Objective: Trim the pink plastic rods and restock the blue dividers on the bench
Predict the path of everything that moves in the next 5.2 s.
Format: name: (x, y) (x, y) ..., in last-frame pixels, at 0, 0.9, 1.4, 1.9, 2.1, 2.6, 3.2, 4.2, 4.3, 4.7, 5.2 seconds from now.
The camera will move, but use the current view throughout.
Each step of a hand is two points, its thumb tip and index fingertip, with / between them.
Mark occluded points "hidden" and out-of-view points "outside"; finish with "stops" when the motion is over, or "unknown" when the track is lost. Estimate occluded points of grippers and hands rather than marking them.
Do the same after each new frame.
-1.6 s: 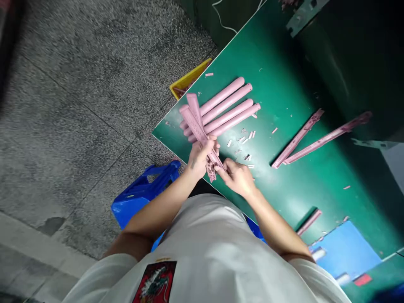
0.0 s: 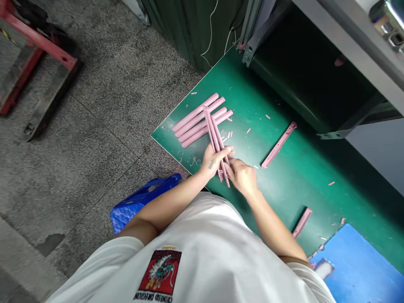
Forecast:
pink plastic rod: (213, 143) (198, 147) (221, 143) (231, 138) (235, 142) (229, 126) (218, 127) stops
pink plastic rod: (217, 141) (208, 141) (223, 132) (223, 132) (223, 132) (228, 133) (221, 134) stops
pink plastic rod: (219, 145) (200, 149) (222, 145) (233, 141) (236, 144) (230, 129) (220, 130) stops
pink plastic rod: (280, 145) (280, 145) (280, 145) (280, 145) (280, 145) (279, 144) (259, 153) (254, 170) (255, 168) (255, 162) (257, 161)
left hand: (233, 146)/(225, 146) (207, 147)/(206, 150) (217, 153)/(219, 144) (222, 151)/(222, 144) (225, 153)/(226, 148) (221, 141)/(225, 130) (244, 151)/(244, 144) (261, 180)/(255, 171) (262, 179)/(255, 171) (262, 173)/(255, 164) (263, 179)/(258, 169)
right hand: (226, 162)/(229, 164) (209, 176)/(216, 171) (238, 144)/(237, 140) (249, 147)/(248, 147) (250, 148)/(254, 141) (268, 135)/(273, 133) (260, 162)/(256, 165) (254, 192)/(243, 186) (255, 192)/(244, 187) (246, 204)/(245, 194) (240, 198)/(240, 195)

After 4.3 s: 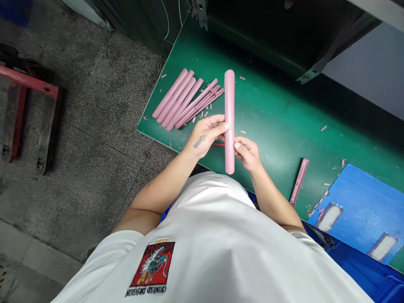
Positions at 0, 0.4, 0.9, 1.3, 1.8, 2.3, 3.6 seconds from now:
pink plastic rod: (230, 122) (227, 115) (229, 116) (229, 119) (215, 120) (211, 118) (226, 124)
pink plastic rod: (289, 3) (289, 3) (289, 3) (289, 3) (289, 3) (263, 26) hidden
left hand: (233, 126)/(231, 125) (232, 120)/(229, 119) (233, 125)/(231, 120) (230, 127)/(230, 124) (207, 123)/(213, 118) (204, 120)/(209, 119) (223, 135)/(225, 126)
right hand: (234, 144)/(228, 147) (228, 157)/(230, 154) (224, 156)/(227, 156) (221, 155)/(228, 159) (268, 72)/(269, 77) (260, 63)/(266, 76) (241, 146)/(240, 147)

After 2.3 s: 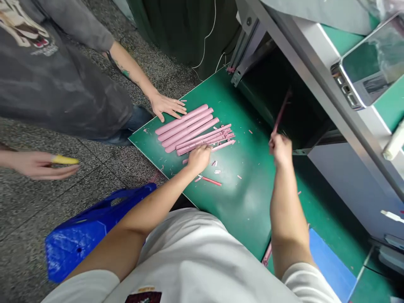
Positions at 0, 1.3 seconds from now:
pink plastic rod: (211, 150) (226, 167)
left hand: (206, 152)/(209, 151) (221, 175)/(225, 165)
right hand: (270, 131)/(271, 141) (238, 194)/(234, 192)

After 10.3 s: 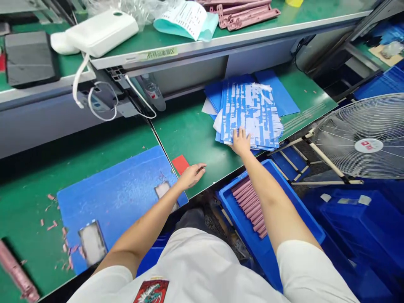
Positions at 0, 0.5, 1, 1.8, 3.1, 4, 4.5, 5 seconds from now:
stack of blue dividers with white paper: (250, 114) (245, 130) (253, 131) (259, 143) (232, 119) (239, 119) (251, 133) (231, 135)
blue divider sheet with white characters: hidden hidden hidden hidden (254, 125) (257, 136) (288, 165) (335, 182)
left hand: (204, 171)/(207, 167) (217, 141)/(228, 144) (254, 175)/(238, 154) (244, 176)/(242, 168) (213, 145)/(207, 143) (223, 147)/(218, 119) (216, 151)/(219, 114) (208, 149)/(201, 120)
right hand: (230, 144)/(236, 130) (230, 169)/(233, 154) unknown

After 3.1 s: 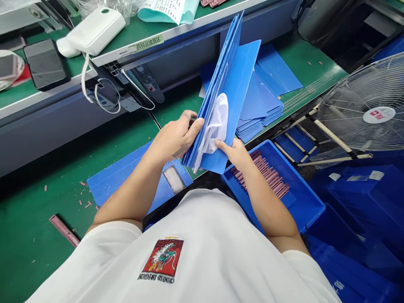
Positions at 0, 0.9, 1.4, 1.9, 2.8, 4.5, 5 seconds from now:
stack of blue dividers with white paper: (216, 97) (224, 97) (238, 110) (220, 115) (181, 110) hidden (241, 126)
blue divider sheet with white characters: (239, 101) (249, 117) (286, 144) (334, 157) (250, 93) (259, 93) (259, 93)
left hand: (201, 122)/(198, 124) (212, 125)/(205, 100) (206, 129)/(205, 95) (199, 128)/(189, 102) (171, 147)/(155, 125) unknown
right hand: (216, 140)/(217, 143) (245, 147)/(238, 147) (281, 181)/(271, 178) (322, 200)/(312, 194) (239, 118)/(240, 127) unknown

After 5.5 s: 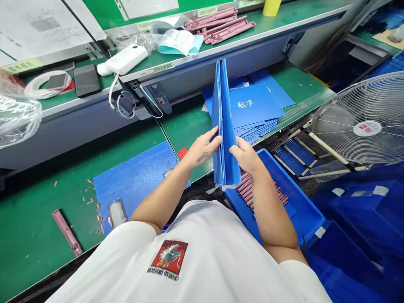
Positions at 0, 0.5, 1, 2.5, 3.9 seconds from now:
stack of blue dividers with white paper: (224, 126) (218, 123) (216, 123) (228, 134) (220, 249)
right hand: (227, 147)/(222, 144) (215, 145)/(216, 140) (218, 144)/(218, 143) (231, 172)/(237, 161) (229, 262)/(232, 253)

